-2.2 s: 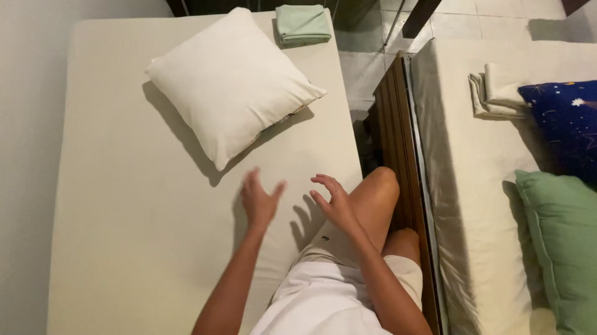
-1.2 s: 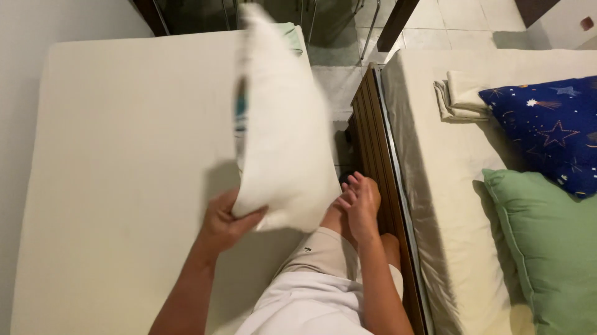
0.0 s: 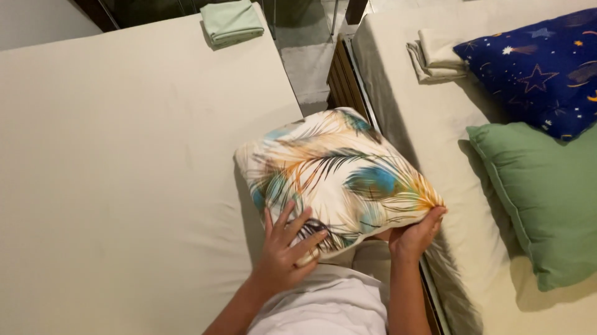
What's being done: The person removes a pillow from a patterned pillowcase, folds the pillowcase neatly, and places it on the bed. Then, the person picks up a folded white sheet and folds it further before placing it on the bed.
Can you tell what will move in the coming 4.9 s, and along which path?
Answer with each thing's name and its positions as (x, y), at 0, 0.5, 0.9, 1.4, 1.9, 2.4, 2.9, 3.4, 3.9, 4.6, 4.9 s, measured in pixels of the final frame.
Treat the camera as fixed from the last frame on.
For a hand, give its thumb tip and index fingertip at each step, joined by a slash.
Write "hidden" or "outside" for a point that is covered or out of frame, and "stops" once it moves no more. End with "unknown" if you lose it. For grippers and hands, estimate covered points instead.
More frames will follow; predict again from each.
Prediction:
feather-patterned pillowcase: (334, 179) (337, 163) (339, 168) (346, 152) (348, 156) (349, 154) (350, 155) (351, 152) (352, 152) (355, 162) (352, 160)
left hand: (317, 258)/(326, 234) (329, 221)/(329, 204) (314, 259)/(304, 231) (359, 228)/(358, 222) (348, 242)/(339, 236) (361, 232)/(355, 232) (326, 210)/(321, 213) (350, 220)/(344, 223) (328, 209)/(322, 212) (333, 217)/(326, 219) (322, 207)/(315, 211)
right hand: (445, 211)/(429, 195) (406, 207)/(442, 195) (315, 264)/(317, 249) (364, 233)/(368, 222) (351, 243)/(352, 241) (365, 235)/(362, 228) (384, 232)/(377, 232) (353, 224)/(360, 209) (370, 220)/(368, 220) (341, 220)/(353, 225) (341, 228)/(357, 222)

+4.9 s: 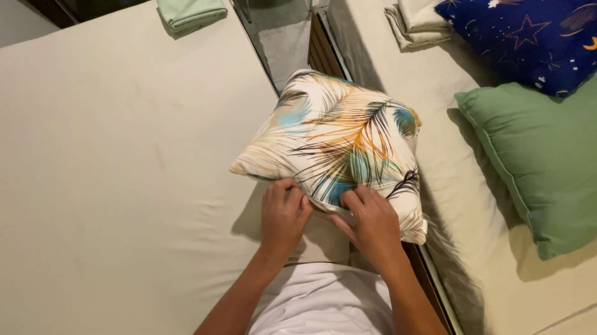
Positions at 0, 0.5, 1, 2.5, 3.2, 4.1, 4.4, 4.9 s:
feather-patterned pillowcase: (336, 144) (338, 141) (338, 144) (340, 146) (348, 138) (362, 151) (364, 157) (364, 148)
white inner pillow: hidden hidden hidden hidden (313, 199) (338, 227) (358, 226) (383, 222)
left hand: (308, 196)/(302, 200) (311, 198)/(305, 202) (304, 202)/(298, 207) (254, 185)/(255, 189) (285, 189)/(279, 166) (304, 219)/(316, 217) (307, 207)/(308, 207) (316, 186)/(312, 179)
right hand: (331, 215)/(346, 208) (314, 201)/(318, 189) (315, 206)/(323, 208) (312, 206)/(322, 206) (323, 183)/(335, 189) (339, 191)/(335, 177) (317, 248)/(317, 238) (323, 213)/(324, 212)

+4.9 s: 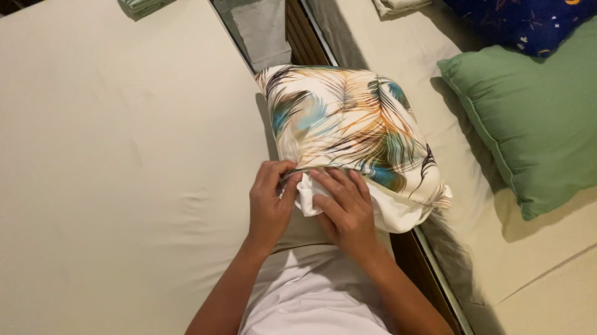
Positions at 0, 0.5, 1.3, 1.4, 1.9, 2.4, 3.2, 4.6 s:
feather-patterned pillowcase: (350, 130) (352, 132) (355, 140) (355, 136) (356, 138) (345, 141) (302, 141) (288, 137)
white inner pillow: (373, 207) (362, 207) (316, 230) (319, 227) (322, 230) (336, 228) (308, 235) (306, 240)
left hand: (302, 174)/(298, 167) (302, 163)/(308, 152) (316, 195)/(324, 170) (320, 181)/(334, 166) (326, 187)/(314, 197) (296, 195)/(310, 177) (296, 198)/(295, 194) (334, 195)/(329, 205)
right hand: (311, 201)/(312, 200) (308, 221)/(307, 222) (338, 210)/(345, 191) (342, 205)/(343, 188) (367, 196)/(358, 180) (425, 221)/(417, 200) (375, 211)/(390, 188) (367, 193)/(353, 201)

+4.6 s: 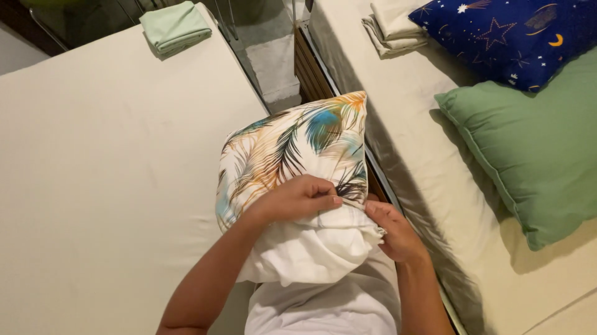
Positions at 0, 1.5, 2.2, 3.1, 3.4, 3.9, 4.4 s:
feather-patterned pillowcase: (294, 152) (310, 145) (305, 145) (240, 146) (246, 165) (245, 167) (242, 159)
white inner pillow: (310, 249) (303, 220) (304, 219) (332, 186) (338, 181) (324, 202) (326, 179)
left hand: (335, 204)/(331, 213) (246, 232)/(249, 213) (252, 252)/(261, 234) (318, 157)/(331, 152) (307, 221)/(318, 189) (265, 254)/(260, 240) (283, 221)/(269, 194)
right hand: (370, 206)/(357, 214) (372, 209)/(396, 187) (363, 209)/(388, 181) (311, 262)/(313, 250) (309, 256)/(312, 260) (294, 254)/(301, 266) (294, 231)/(307, 253)

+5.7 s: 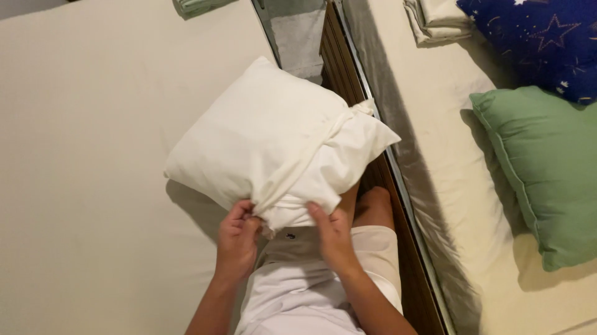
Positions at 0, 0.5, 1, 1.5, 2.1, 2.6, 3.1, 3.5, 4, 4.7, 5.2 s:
feather-patterned pillowcase: (259, 138) (268, 143) (266, 140) (272, 139) (263, 139) (256, 134) (303, 137) (329, 117) (290, 149) (286, 154) (281, 148)
white inner pillow: (336, 172) (335, 195) (339, 188) (329, 198) (314, 211) (291, 230) (351, 265) (358, 238) (363, 217) (319, 249) (311, 235)
left hand: (258, 221)/(260, 205) (278, 226)/(278, 228) (290, 206)/(289, 189) (264, 198)/(275, 206) (286, 184)/(292, 167) (307, 150)/(314, 158) (310, 264)/(298, 233) (298, 241)/(280, 194) (295, 227)/(288, 209) (311, 202)/(313, 195) (279, 171)/(292, 175)
right hand: (312, 208)/(302, 206) (336, 223)/(333, 225) (301, 243)/(301, 224) (312, 245)/(312, 246) (341, 182)/(350, 167) (337, 221)/(345, 202) (370, 231)/(398, 215) (322, 256)/(326, 251) (302, 264)/(294, 257) (329, 227)/(335, 203) (313, 236)/(310, 215)

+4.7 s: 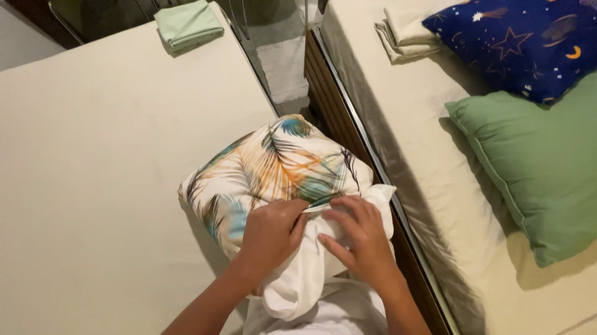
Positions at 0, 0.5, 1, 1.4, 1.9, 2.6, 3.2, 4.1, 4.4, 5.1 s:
white inner pillow: (312, 261) (305, 248) (310, 252) stops
left hand: (302, 216)/(304, 208) (271, 189)/(283, 191) (284, 209)/(288, 208) stops
right hand: (321, 239)/(325, 215) (307, 248)/(302, 228) (350, 221)/(368, 186) (359, 222)/(369, 196) (356, 219)/(366, 199) stops

